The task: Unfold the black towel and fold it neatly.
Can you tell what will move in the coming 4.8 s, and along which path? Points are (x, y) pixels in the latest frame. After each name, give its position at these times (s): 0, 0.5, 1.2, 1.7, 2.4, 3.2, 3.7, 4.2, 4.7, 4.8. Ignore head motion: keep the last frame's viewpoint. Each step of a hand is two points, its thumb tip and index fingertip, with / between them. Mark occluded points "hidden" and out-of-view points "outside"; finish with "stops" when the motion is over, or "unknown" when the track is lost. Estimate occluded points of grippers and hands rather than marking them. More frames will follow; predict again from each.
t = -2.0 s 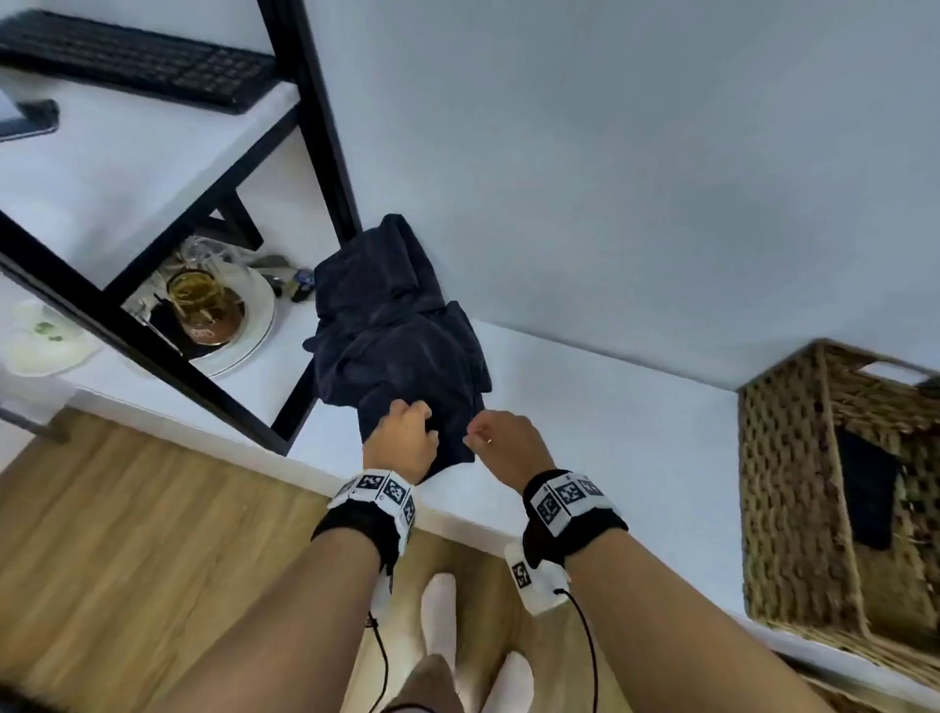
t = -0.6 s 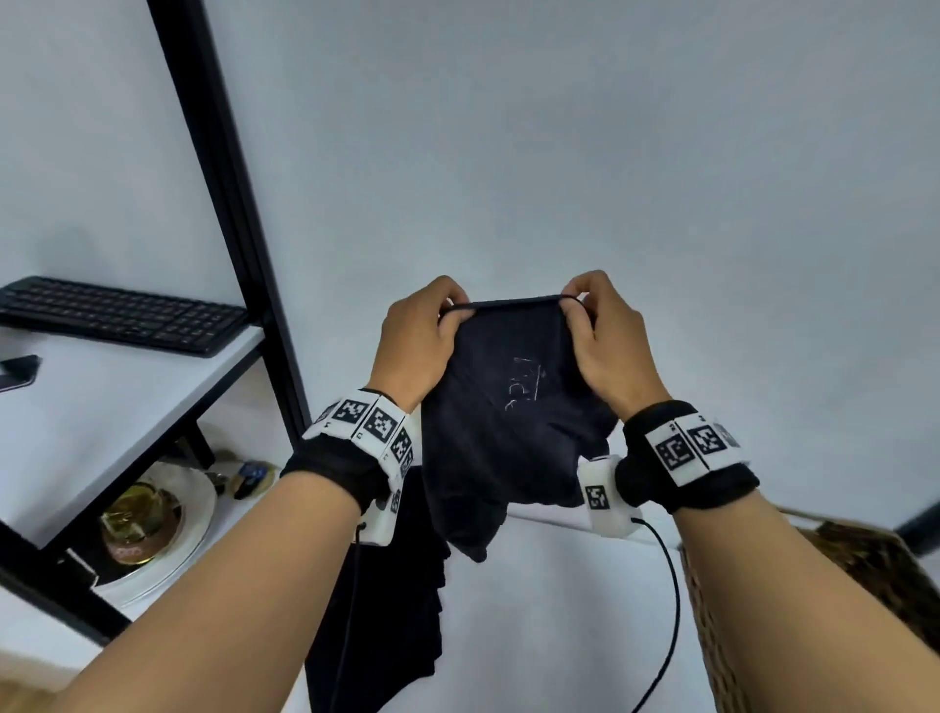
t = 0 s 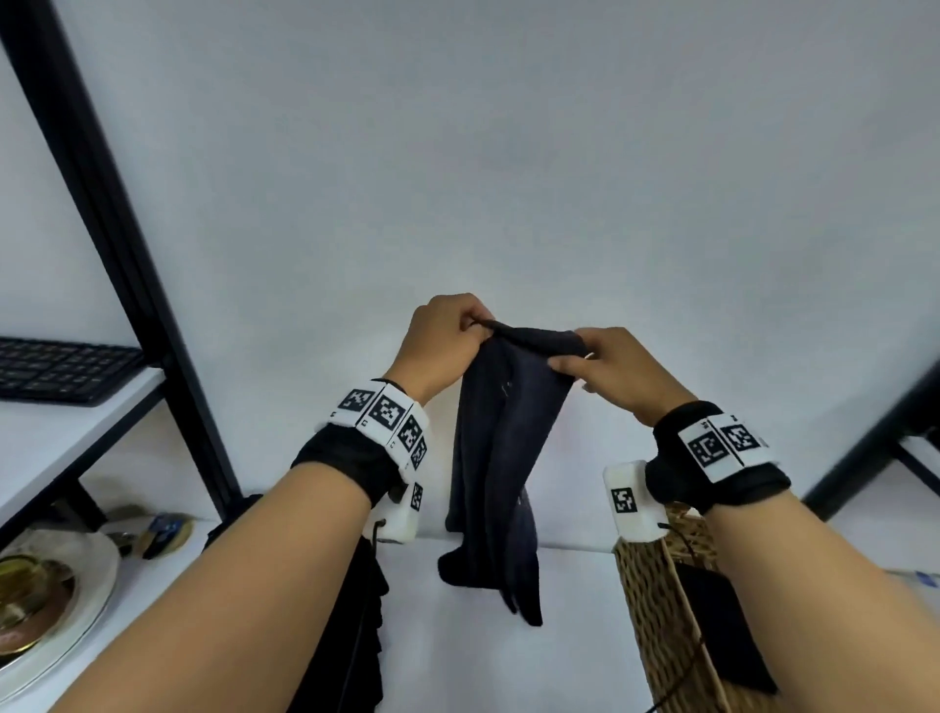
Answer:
black towel with white logo: (502, 456) (535, 478) (523, 454) (582, 300) (544, 635) (504, 684) (508, 641) (519, 500) (515, 548) (521, 527)
left hand: (483, 329)/(495, 329) (527, 322)/(525, 325) (416, 315)/(405, 309) (372, 90)/(357, 77) (380, 473)/(374, 469) (444, 559)/(445, 560) (436, 530)/(434, 532) (382, 457)/(387, 440) (386, 461)/(400, 455) (382, 477)/(397, 468)
right hand: (556, 356)/(557, 359) (537, 362)/(546, 366) (671, 369)/(668, 377) (879, 55)/(867, 37) (738, 512)/(732, 525) (582, 593)/(582, 599) (599, 556)/(599, 559) (676, 486)/(672, 477) (653, 472)/(648, 469) (666, 485)/(662, 480)

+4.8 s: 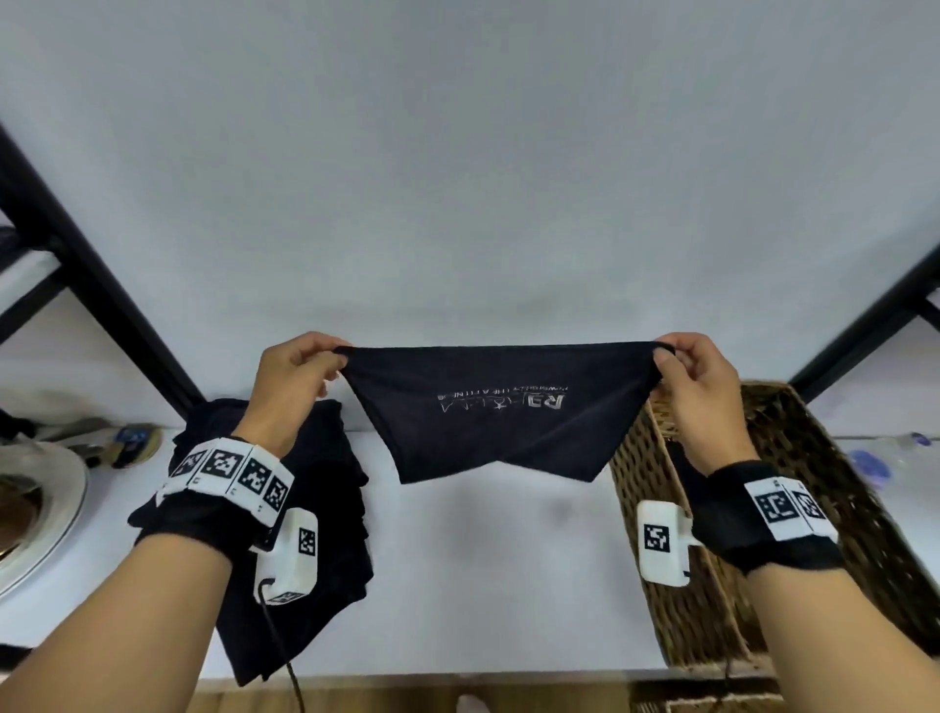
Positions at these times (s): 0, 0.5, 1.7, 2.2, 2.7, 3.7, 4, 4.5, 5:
black towel with white logo: (496, 406) (492, 533) (477, 549) (475, 489) (475, 488) (575, 473) (576, 485) stops
black towel with white logo: (308, 448) (308, 448) (308, 448) (308, 448) (308, 448) (308, 448) (264, 447) (268, 418) (417, 455)
left hand: (335, 362)/(350, 351) (364, 511)/(373, 515) (444, 608)/(428, 597) (436, 484)/(434, 488) (473, 494)/(460, 476) (512, 481)/(506, 453) (338, 473)/(326, 453) (270, 348)/(275, 353) (435, 321)/(408, 355)
right hand: (662, 351)/(659, 345) (628, 541)/(618, 538) (521, 614)/(531, 585) (521, 489)/(527, 501) (491, 478)/(484, 466) (551, 476)/(542, 446) (341, 467)/(335, 441) (290, 351)/(277, 351) (455, 342)/(441, 334)

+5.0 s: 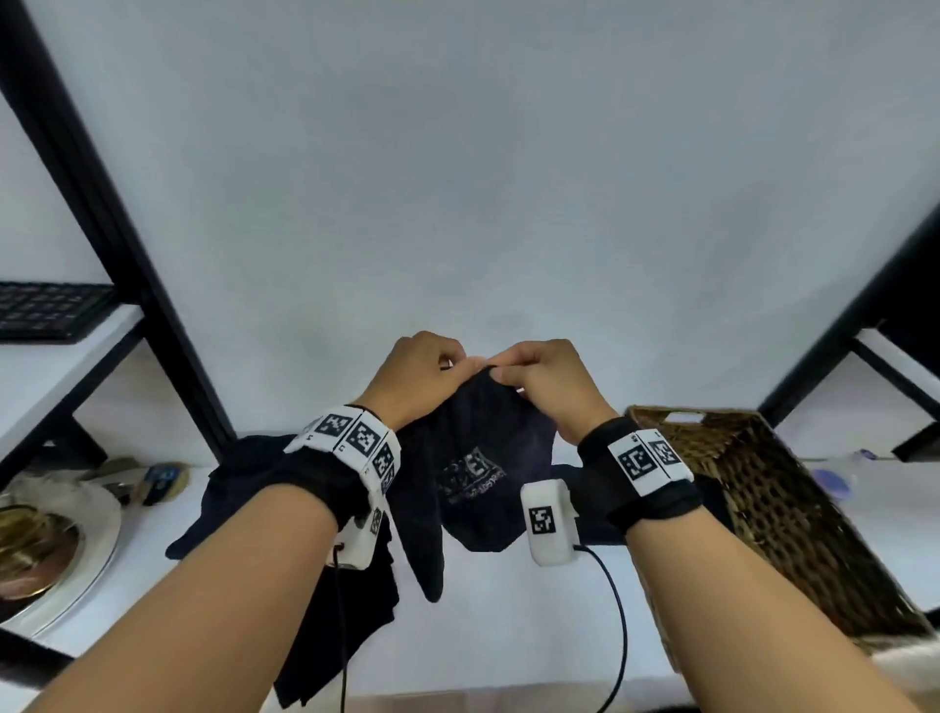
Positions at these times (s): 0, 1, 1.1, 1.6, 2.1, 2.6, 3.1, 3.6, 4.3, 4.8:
black towel with white logo: (477, 463) (500, 418) (511, 424) (527, 433) (515, 409) (486, 367) (517, 260) (557, 405) (501, 579) (494, 572)
left hand: (483, 358)/(465, 385) (471, 330)/(461, 332) (446, 352)/(441, 351) (547, 316)/(567, 280) (530, 275)/(509, 306) (417, 212)/(425, 227) (404, 10)/(400, 41) (332, 278)/(341, 296) (415, 465)/(416, 474) (430, 472)/(429, 476)
right hand: (497, 375)/(487, 369) (609, 336)/(609, 345) (611, 335)/(610, 339) (553, 311)/(550, 300) (548, 326)/(553, 335) (630, 314)/(624, 307) (710, 90)/(711, 99) (821, 333)/(818, 315) (567, 488)/(567, 487) (535, 473)/(536, 467)

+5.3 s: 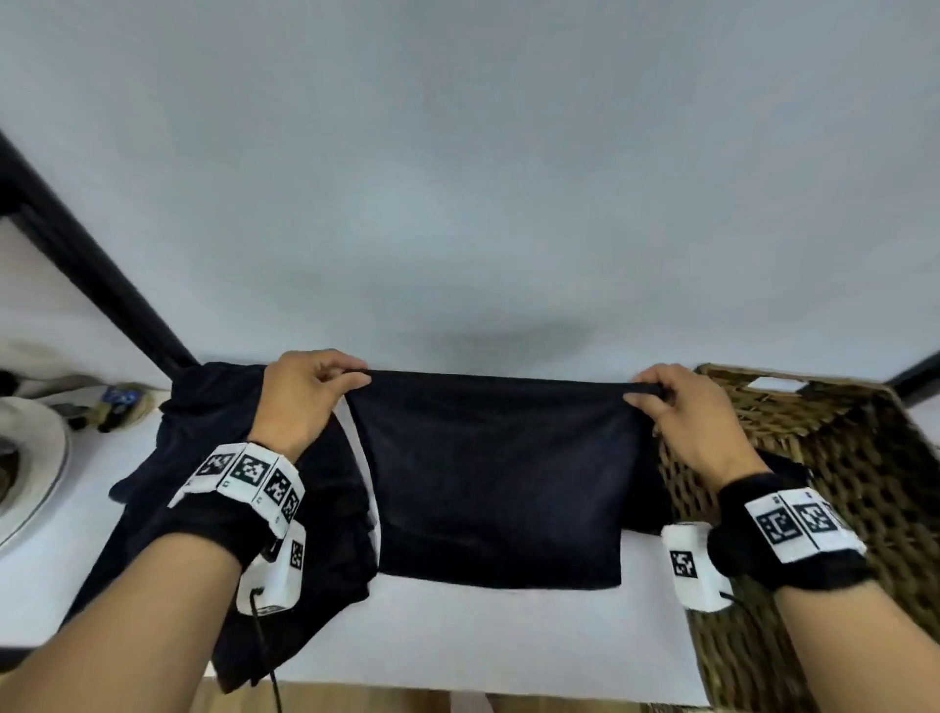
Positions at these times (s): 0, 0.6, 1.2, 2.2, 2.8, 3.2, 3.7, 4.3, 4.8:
black towel with white logo: (496, 478) (525, 656) (498, 629) (517, 519) (522, 557) (507, 552) (475, 573) (462, 539) (466, 501)
left hand: (370, 377)/(370, 368) (284, 544)/(302, 542) (372, 556)/(381, 558) (389, 501)/(396, 499) (433, 462)/(439, 432) (443, 559)/(463, 510) (449, 593)/(411, 594) (407, 581)/(420, 537) (444, 460)/(431, 443)
right hand: (626, 399)/(627, 392) (780, 628)/(763, 601) (614, 575)/(612, 560) (652, 531)/(649, 523) (641, 582)/(636, 565) (600, 595)/(607, 588) (526, 650)/(540, 644) (529, 587)/(499, 563) (492, 471)/(485, 458)

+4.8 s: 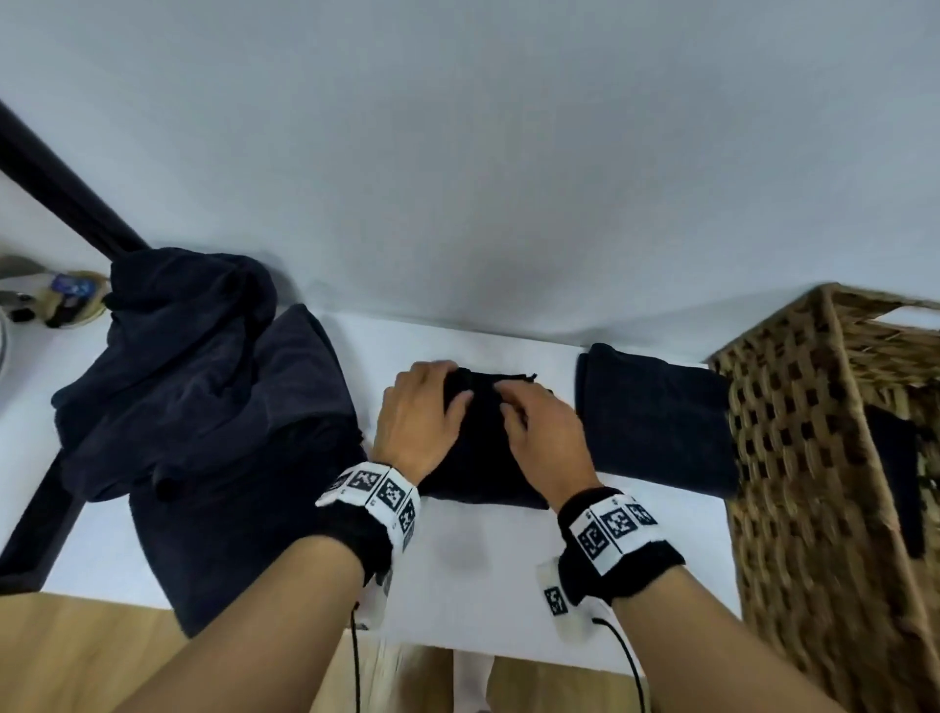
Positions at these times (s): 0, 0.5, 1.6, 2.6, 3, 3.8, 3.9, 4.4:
black towel with white logo: (482, 441) (478, 442) (645, 420) (657, 423) stops
black towel with white logo: (242, 397) (242, 397) (242, 397) (193, 413) (191, 366) (90, 117) (191, 232) (244, 229)
left hand: (456, 389)/(442, 367) (430, 402)/(411, 380) (639, 429)/(614, 370) (209, 500)/(252, 469) (150, 347)/(177, 323) unknown
right hand: (516, 407)/(508, 390) (534, 410)/(540, 413) (662, 408)/(670, 380) (254, 485)/(246, 496) (160, 402)/(211, 327) unknown

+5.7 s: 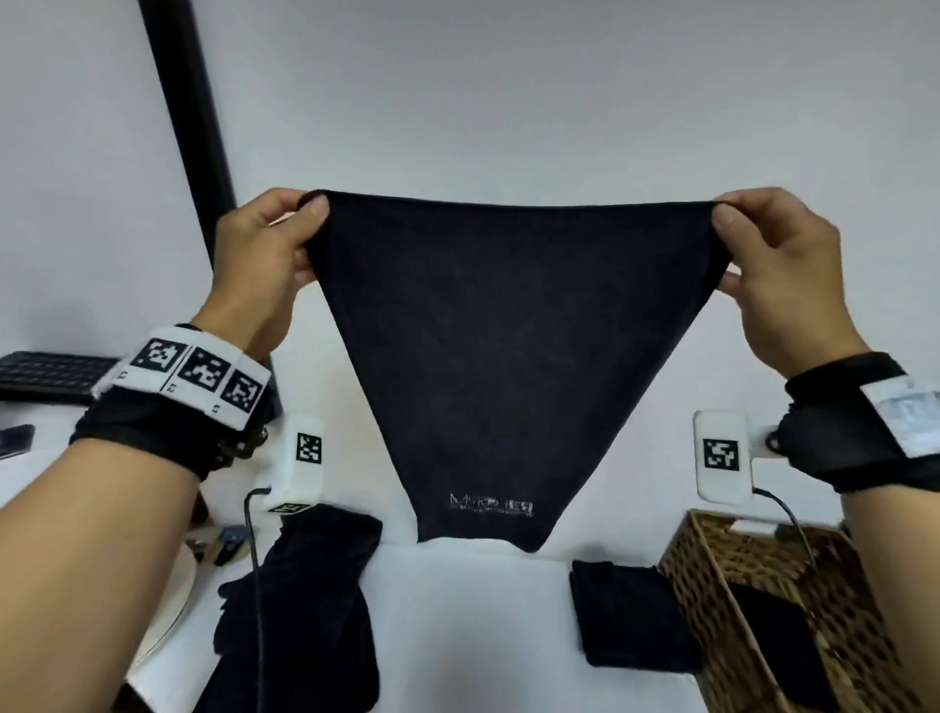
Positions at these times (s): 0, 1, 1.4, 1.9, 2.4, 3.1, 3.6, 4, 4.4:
black towel with white logo: (502, 353) (476, 681) (483, 665) (474, 658) (472, 655) (474, 503) (481, 552) (476, 570) (482, 646)
left hand: (325, 203)/(331, 205) (406, 569)/(402, 571) (434, 556)/(431, 556) (424, 540)/(423, 541) (416, 536)/(414, 538) (355, 456)/(355, 444) (364, 466)/(366, 465) (349, 549)/(350, 549) (383, 592)/(384, 591)
right hand: (721, 213)/(711, 212) (561, 606)/(557, 607) (550, 581)/(550, 584) (548, 593)/(550, 584) (544, 572)/(546, 565) (598, 479)/(595, 470) (596, 476)/(589, 473) (601, 570)/(587, 549) (580, 640)/(574, 623)

